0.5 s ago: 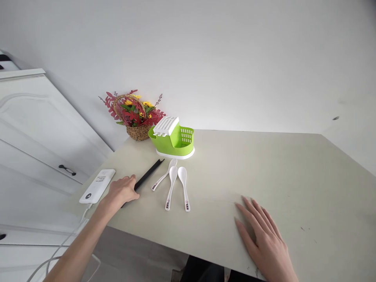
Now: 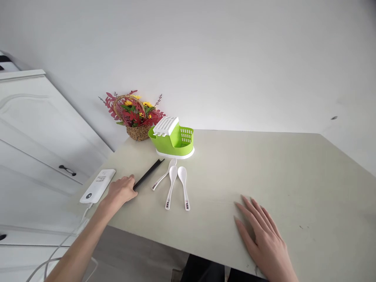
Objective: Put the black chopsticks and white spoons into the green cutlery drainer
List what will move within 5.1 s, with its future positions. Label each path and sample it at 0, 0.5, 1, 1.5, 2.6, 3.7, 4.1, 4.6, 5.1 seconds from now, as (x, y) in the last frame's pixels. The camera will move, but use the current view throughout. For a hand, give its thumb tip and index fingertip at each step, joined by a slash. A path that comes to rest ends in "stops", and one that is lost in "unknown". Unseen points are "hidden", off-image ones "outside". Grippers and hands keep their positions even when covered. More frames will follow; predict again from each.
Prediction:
pair of black chopsticks: (145, 178) (144, 176) (139, 175) (203, 190) (213, 185) (207, 187) stops
pair of black chopsticks: (145, 179) (145, 176) (141, 176) (205, 190) (213, 186) (210, 191) stops
pair of black chopsticks: (146, 179) (146, 176) (142, 177) (209, 193) (215, 186) (217, 197) stops
left hand: (131, 193)/(133, 187) (132, 192)/(134, 187) (139, 188)/(138, 195) (204, 205)/(206, 217) (196, 207)/(205, 189) (184, 188)/(176, 172) (176, 186)/(166, 172) (176, 183)/(169, 173) (177, 183)/(172, 177)

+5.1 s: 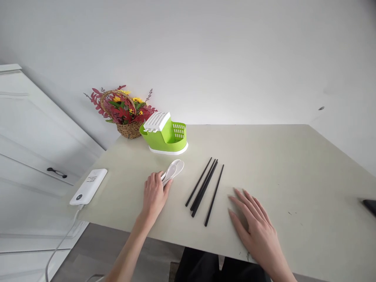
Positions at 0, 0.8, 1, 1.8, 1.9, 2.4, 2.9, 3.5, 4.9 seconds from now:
green cutlery drainer: (164, 135) (164, 135) (164, 135) (164, 135) (164, 135) (164, 135) (164, 135) (167, 134) (232, 135)
bunch of white spoons: (170, 172) (180, 170) (213, 173) (245, 179) (245, 179) (255, 185) (255, 189) (250, 197) (250, 197)
left hand: (170, 180)/(165, 174) (178, 179)/(177, 181) (208, 185)/(205, 189) (242, 190)/(240, 192) (242, 192)/(241, 192) (246, 198)/(246, 190) (251, 207)/(246, 193) (185, 129)/(173, 118) (254, 126)/(246, 115)
right hand: (232, 214)/(230, 195) (232, 214)/(230, 195) (234, 213)/(235, 194) (259, 208)/(261, 191) (259, 208)/(260, 190) (266, 205)/(262, 189) (265, 212)/(265, 195) (276, 213)/(269, 209) (270, 210)/(266, 208)

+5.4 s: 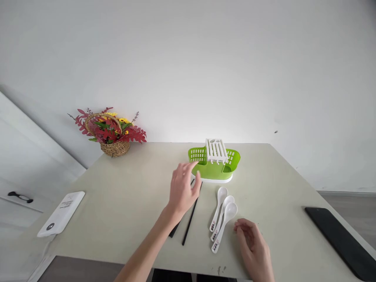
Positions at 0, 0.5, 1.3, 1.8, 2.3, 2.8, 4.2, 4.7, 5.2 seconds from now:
pair of black chopsticks: (176, 225) (182, 204) (178, 201) (178, 202) (172, 202) (182, 220) (152, 214) (163, 180) (200, 143)
left hand: (199, 174)/(199, 165) (178, 217)/(175, 214) (171, 212)/(169, 209) (170, 213)/(166, 219) (165, 212)/(162, 226) (168, 231)/(163, 243) (157, 224)/(160, 223) (158, 225)/(161, 226) (157, 225)/(159, 227)
right hand: (238, 228)/(237, 225) (236, 228)/(236, 227) (237, 227)/(237, 227) (237, 227)/(237, 227) (237, 229)/(237, 228) (183, 204)/(180, 208) (143, 206)/(150, 210) (181, 158)/(188, 164) (203, 123)/(210, 130)

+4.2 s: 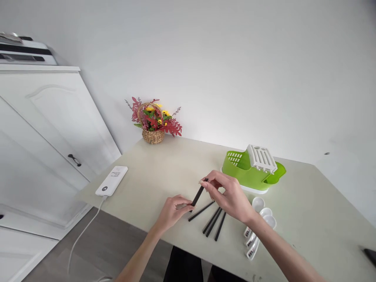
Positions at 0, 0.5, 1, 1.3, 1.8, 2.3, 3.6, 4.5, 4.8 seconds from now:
pair of black chopsticks: (198, 195) (233, 162) (252, 141) (243, 150) stops
pair of black chopsticks: (206, 208) (206, 208) (206, 208) (206, 208) (206, 208) (206, 208) (211, 200) (219, 194) (225, 197)
left hand: (195, 206)/(196, 208) (195, 208)/(195, 210) (194, 207)/(194, 211) (193, 206)/(194, 210) (194, 204)/(194, 209) (203, 207)/(201, 213) (206, 210)/(204, 212) (213, 208)/(211, 211) (224, 218)/(222, 223)
right hand: (202, 183)/(206, 189) (261, 147)/(259, 155) (262, 121)/(266, 130) (246, 133)/(251, 140) (254, 138)/(257, 134) (276, 213)/(268, 216) (302, 238)/(292, 235) (301, 229)/(291, 228) (247, 204)/(240, 193)

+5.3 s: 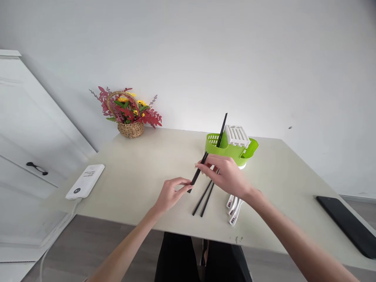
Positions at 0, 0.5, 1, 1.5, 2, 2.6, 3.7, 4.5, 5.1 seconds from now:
pair of black chopsticks: (198, 172) (196, 174) (194, 176) (236, 108) (220, 128) (220, 132) (220, 129) stops
pair of black chopsticks: (206, 194) (206, 194) (206, 194) (206, 194) (206, 194) (206, 194) (205, 194) (192, 168) (185, 162)
left hand: (193, 185)/(193, 187) (191, 188)/(191, 189) (191, 189)/(191, 189) (182, 169)/(179, 163) (181, 166)/(178, 159) (181, 167)/(178, 159) (182, 172)/(181, 164) (186, 173)/(190, 177) (184, 173)/(189, 171)
right hand: (197, 164)/(208, 175) (194, 168)/(207, 178) (192, 160)/(198, 168) (256, 77)/(253, 91) (225, 108)/(227, 115) (219, 114)/(221, 115) (218, 177)/(215, 181) (201, 164)/(203, 164) (183, 156)/(188, 158)

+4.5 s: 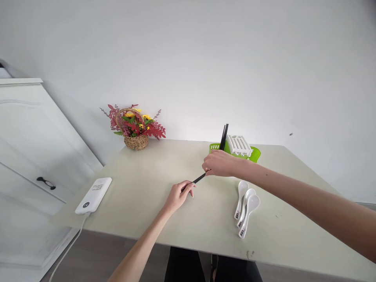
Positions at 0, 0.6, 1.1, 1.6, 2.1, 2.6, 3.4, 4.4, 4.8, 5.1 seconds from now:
pair of black chopsticks: (199, 179) (191, 173) (188, 172) (189, 173) (191, 172) (195, 173) (197, 172) (201, 175) (203, 174) (203, 166)
left hand: (193, 184)/(197, 187) (191, 183)/(195, 182) (190, 182)/(195, 179) (193, 185)/(197, 182) (193, 185)/(196, 180) (194, 188)/(199, 185) (194, 188)/(200, 188) (197, 190)/(203, 191) (199, 192)/(204, 193) (197, 189)/(200, 190)
right hand: (207, 174)/(209, 174) (190, 167)/(195, 169) (184, 161)/(186, 167) (187, 161)/(189, 167) (190, 160)/(196, 169) (195, 161)/(197, 169) (199, 159)/(202, 165) (204, 161)/(209, 167) (206, 160)/(210, 167) (212, 148)/(217, 155)

